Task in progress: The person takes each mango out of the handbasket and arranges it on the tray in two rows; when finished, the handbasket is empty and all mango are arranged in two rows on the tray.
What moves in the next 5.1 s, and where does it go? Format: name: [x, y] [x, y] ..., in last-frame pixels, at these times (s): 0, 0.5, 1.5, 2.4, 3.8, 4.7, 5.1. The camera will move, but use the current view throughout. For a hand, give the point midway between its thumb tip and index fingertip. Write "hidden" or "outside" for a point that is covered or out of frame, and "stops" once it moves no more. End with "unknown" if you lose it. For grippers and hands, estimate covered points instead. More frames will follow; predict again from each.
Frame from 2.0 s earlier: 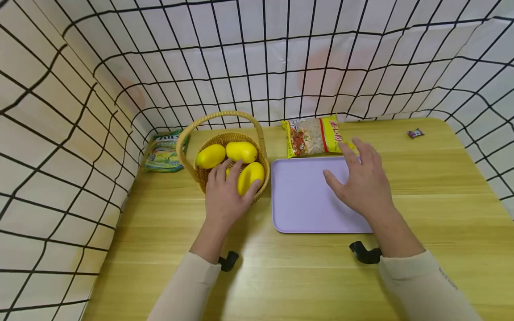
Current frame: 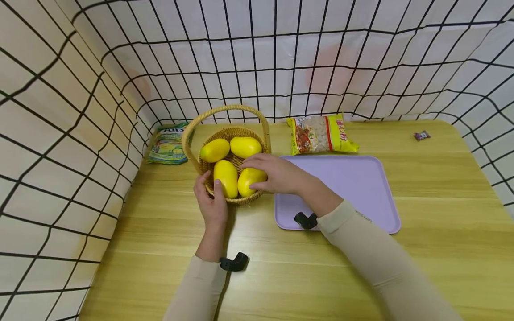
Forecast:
yellow mango: [251, 180] [250, 180] [249, 181] [249, 182] [246, 173] [258, 173] [269, 172]
right hand: [249, 178] [249, 179] [248, 181] [249, 183] [244, 173] [257, 171] [270, 166]

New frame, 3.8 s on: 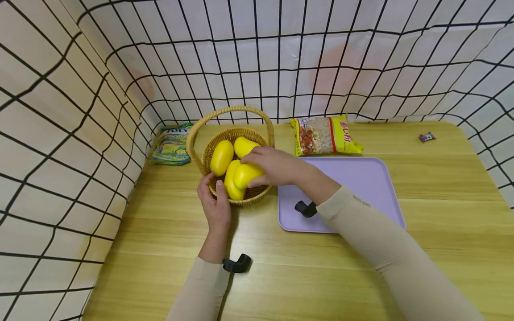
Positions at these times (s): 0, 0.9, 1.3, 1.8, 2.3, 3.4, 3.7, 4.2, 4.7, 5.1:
yellow mango: [250, 174] [262, 174] [273, 174] [286, 169] [299, 163] [290, 169] stops
right hand: [248, 174] [261, 172] [273, 167] [291, 158] [306, 152] [296, 157] stops

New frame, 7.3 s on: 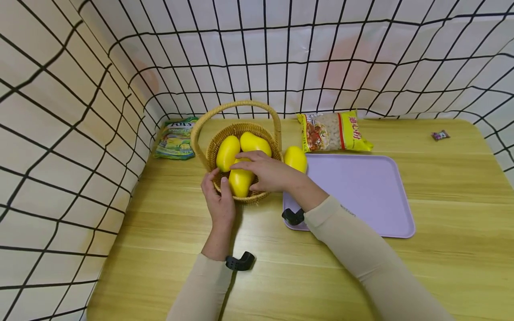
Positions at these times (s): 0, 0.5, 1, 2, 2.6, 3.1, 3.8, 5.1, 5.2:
yellow mango: [241, 177] [240, 178] [241, 178] [240, 178] [242, 179] [249, 171] [272, 174] [354, 157] [356, 158]
right hand: [245, 178] [244, 178] [244, 178] [244, 177] [244, 176] [250, 171] [275, 173] [363, 141] [364, 143]

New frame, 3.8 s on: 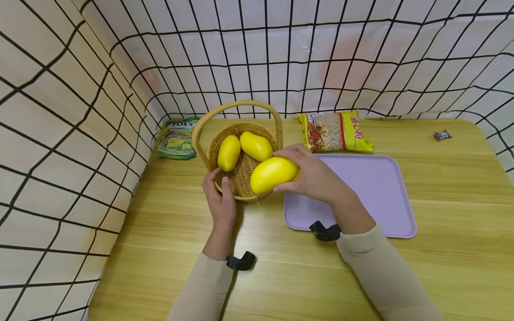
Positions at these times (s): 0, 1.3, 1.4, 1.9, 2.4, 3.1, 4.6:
yellow mango: [273, 174] [356, 157] [358, 158] [356, 168] [358, 171] [358, 170] [363, 171]
right hand: [276, 173] [365, 141] [365, 142] [360, 150] [361, 152] [362, 153] [368, 152]

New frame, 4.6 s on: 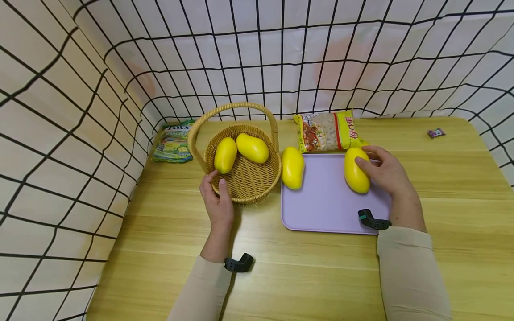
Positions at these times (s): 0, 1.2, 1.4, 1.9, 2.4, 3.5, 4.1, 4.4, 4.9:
right hand: [362, 151] [371, 142] [370, 139] [332, 153] [287, 175] [239, 154] stops

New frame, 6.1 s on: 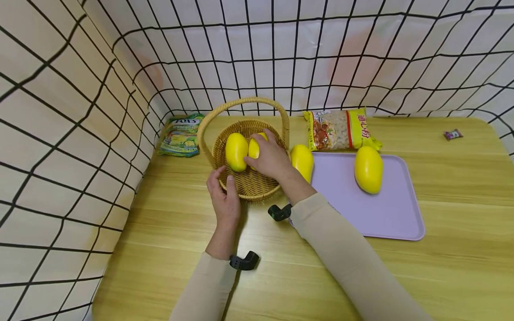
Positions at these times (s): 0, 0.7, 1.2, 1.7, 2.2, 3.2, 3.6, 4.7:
yellow mango: [256, 146] [256, 146] [256, 146] [255, 146] [247, 143] [279, 178] [293, 181] [341, 170]
right hand: [252, 146] [252, 145] [252, 145] [253, 145] [245, 143] [289, 173] [308, 173] [345, 153]

